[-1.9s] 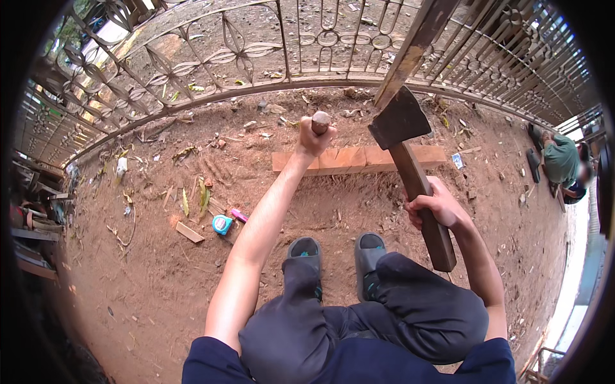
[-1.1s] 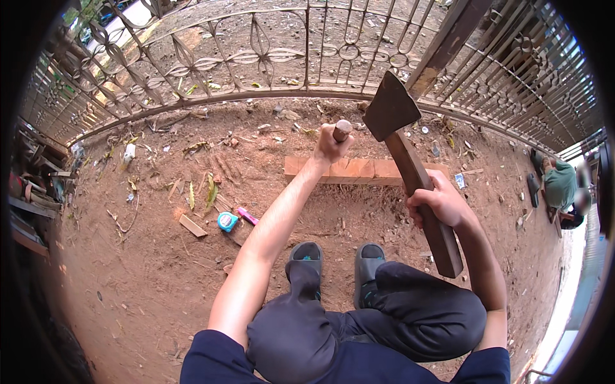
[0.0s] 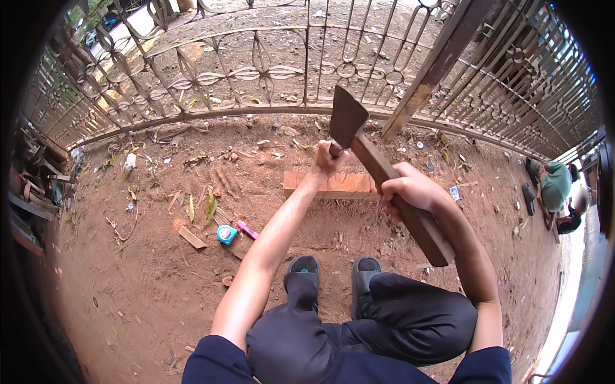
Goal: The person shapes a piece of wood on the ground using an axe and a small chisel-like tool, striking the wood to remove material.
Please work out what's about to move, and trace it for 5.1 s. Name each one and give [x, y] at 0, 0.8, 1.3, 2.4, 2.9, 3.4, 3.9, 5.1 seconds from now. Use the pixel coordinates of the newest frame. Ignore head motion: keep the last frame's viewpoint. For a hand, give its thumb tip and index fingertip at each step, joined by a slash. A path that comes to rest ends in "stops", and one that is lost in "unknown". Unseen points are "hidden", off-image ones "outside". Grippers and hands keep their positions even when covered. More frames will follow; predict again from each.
wooden-handled axe: [381, 171] [400, 160] [405, 131] [433, 137] [382, 218] [395, 214] [388, 216] [381, 220]
wooden-handled chisel: [333, 154] [338, 153] [339, 155] [335, 156] [333, 139] [335, 144] [334, 132] [316, 176]
left hand: [347, 150]/[341, 153] [351, 153]/[347, 156] [352, 154]/[345, 158] [347, 156]/[343, 158] [346, 140]/[343, 143] [347, 143]/[342, 146] [347, 123]/[344, 128] [320, 163]/[313, 168]
right hand: [385, 191]/[388, 194] [406, 192]/[406, 186] [400, 176]/[397, 165] [424, 177]/[422, 173] [383, 227]/[385, 225] [391, 223]/[392, 223] [388, 225]/[391, 223] [380, 233]/[381, 236]

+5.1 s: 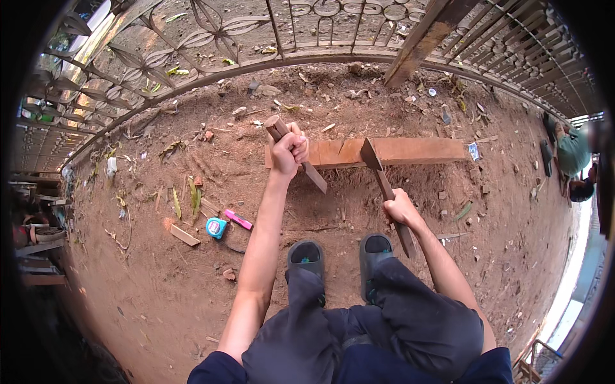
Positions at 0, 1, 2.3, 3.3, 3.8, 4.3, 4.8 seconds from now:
wooden-handled axe: [387, 190] [386, 193] [386, 197] [476, 24] [404, 49] [390, 117] [401, 180]
wooden-handled chisel: [297, 154] [286, 121] [288, 135] [310, 103] [322, 104] [317, 103] [259, 112]
left hand: [300, 136]/[292, 144] [290, 108]/[283, 116] [294, 130]/[287, 136] [327, 102]/[321, 106] [340, 103]/[337, 108] [333, 96]/[327, 104] [251, 92]/[248, 100]
right hand: [386, 206]/[388, 208] [387, 207]/[388, 206] [386, 210]/[388, 207] [471, 54]/[454, 49] [432, 115]/[423, 110] [400, 158]/[398, 150] [402, 192]/[403, 195]

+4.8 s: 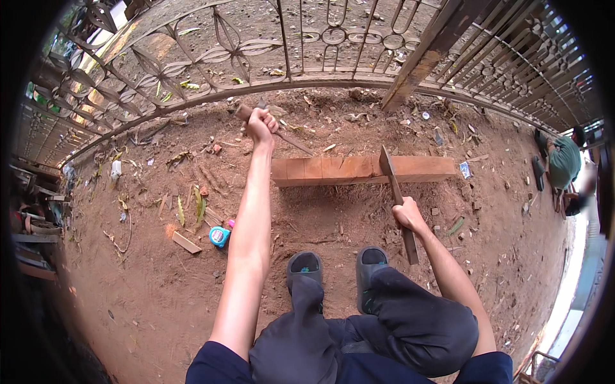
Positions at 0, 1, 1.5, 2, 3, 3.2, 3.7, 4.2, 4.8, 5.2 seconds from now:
wooden-handled axe: [398, 197] [408, 226] [393, 256] [396, 259] stops
wooden-handled chisel: [270, 129] [299, 200] [283, 213] [304, 229] [307, 233] [307, 233] [310, 241] [303, 241] [329, 254] [329, 255]
reddish wooden beam: [364, 170] [365, 187] [363, 202] stops
left hand: [264, 109]/[261, 117] [307, 204]/[301, 187] [300, 207]/[295, 206] [314, 227]/[305, 231] [318, 233]/[311, 237] [317, 234]/[310, 238] [321, 247]/[312, 248] [313, 246]/[306, 248] [349, 268]/[336, 267] [351, 270]/[337, 268]
right hand: [399, 208]/[400, 211] [409, 239]/[411, 237] [404, 269]/[404, 265] stops

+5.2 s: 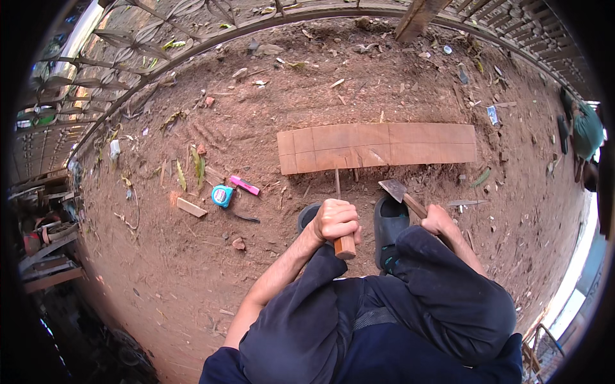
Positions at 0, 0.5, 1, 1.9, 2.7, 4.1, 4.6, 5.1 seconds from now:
wooden-handled axe: [419, 208] [420, 209] [421, 210] [421, 209] [420, 207] [484, 231] [554, 214] [444, 185]
wooden-handled chisel: [340, 211] [350, 210] [355, 209] [354, 210] [345, 196] [342, 145] [347, 146] [338, 149]
left hand: [365, 229]/[349, 227] [375, 227]/[360, 225] [381, 228]/[368, 222] [377, 230]/[365, 223] [367, 202]/[355, 204] [358, 144]/[353, 148] [360, 146]/[356, 148] [354, 148]/[350, 150]
right hand: [425, 222]/[427, 217] [426, 223]/[428, 217] [428, 222]/[428, 216] [427, 222]/[429, 216] [428, 222]/[430, 217] [480, 287]/[469, 262] [507, 286]/[500, 263] [451, 258]/[445, 240]

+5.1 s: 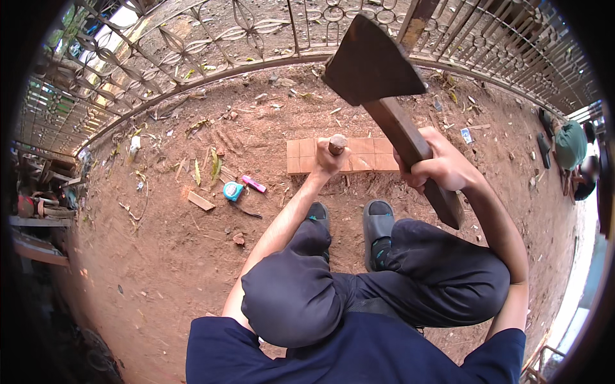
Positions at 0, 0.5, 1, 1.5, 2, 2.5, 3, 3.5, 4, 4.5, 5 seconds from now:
wooden-handled axe: [396, 122] [398, 128] [394, 152] [393, 155] [385, 165] [413, 183] [405, 195] stops
wooden-handled chisel: [335, 150] [338, 150] [340, 154] [335, 150] [335, 156] [334, 149] [302, 136] [309, 158] [310, 170] [318, 182] [318, 184]
left hand: [348, 149]/[344, 151] [352, 149]/[345, 153] [353, 152]/[347, 153] [349, 150]/[343, 150] [351, 153]/[347, 149] [345, 146]/[339, 152] [302, 128]/[298, 132] [314, 156]/[308, 160] [320, 170]/[311, 174] [332, 184]/[326, 185] [332, 187]/[325, 188]
right hand: [416, 175]/[409, 166] [413, 173]/[404, 167] [412, 187]/[404, 183] [407, 186]/[405, 182] [405, 191]/[402, 186] [417, 197]/[418, 199] [404, 207]/[405, 205] stops

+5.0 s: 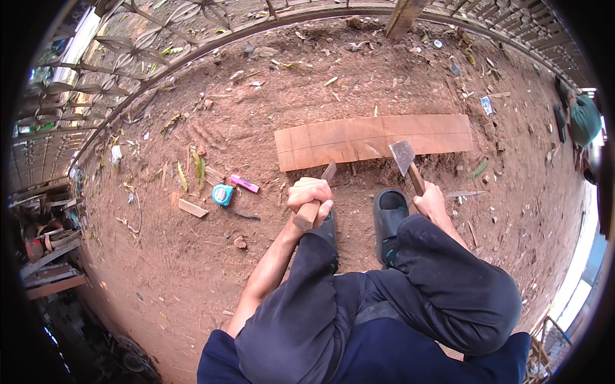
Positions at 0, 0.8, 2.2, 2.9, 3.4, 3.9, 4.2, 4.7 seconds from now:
wooden-handled axe: [419, 184] [418, 184] [416, 269] [417, 264] [426, 195] [421, 169] stops
wooden-handled chisel: [315, 197] [328, 206] [344, 196] [346, 199] [307, 147] [283, 145] [296, 159] [301, 168]
left hand: [333, 199]/[324, 201] [348, 222]/[335, 219] [363, 200]/[353, 201] [364, 206]/[355, 202] [321, 142]/[314, 152] [287, 141]/[282, 145] [307, 157]/[299, 161] [317, 165]/[308, 170]
right hand: [419, 197]/[421, 192] [417, 197]/[420, 191] [436, 268]/[421, 251] [433, 263]/[416, 245] [435, 212]/[437, 201] [421, 184]/[422, 184] stops

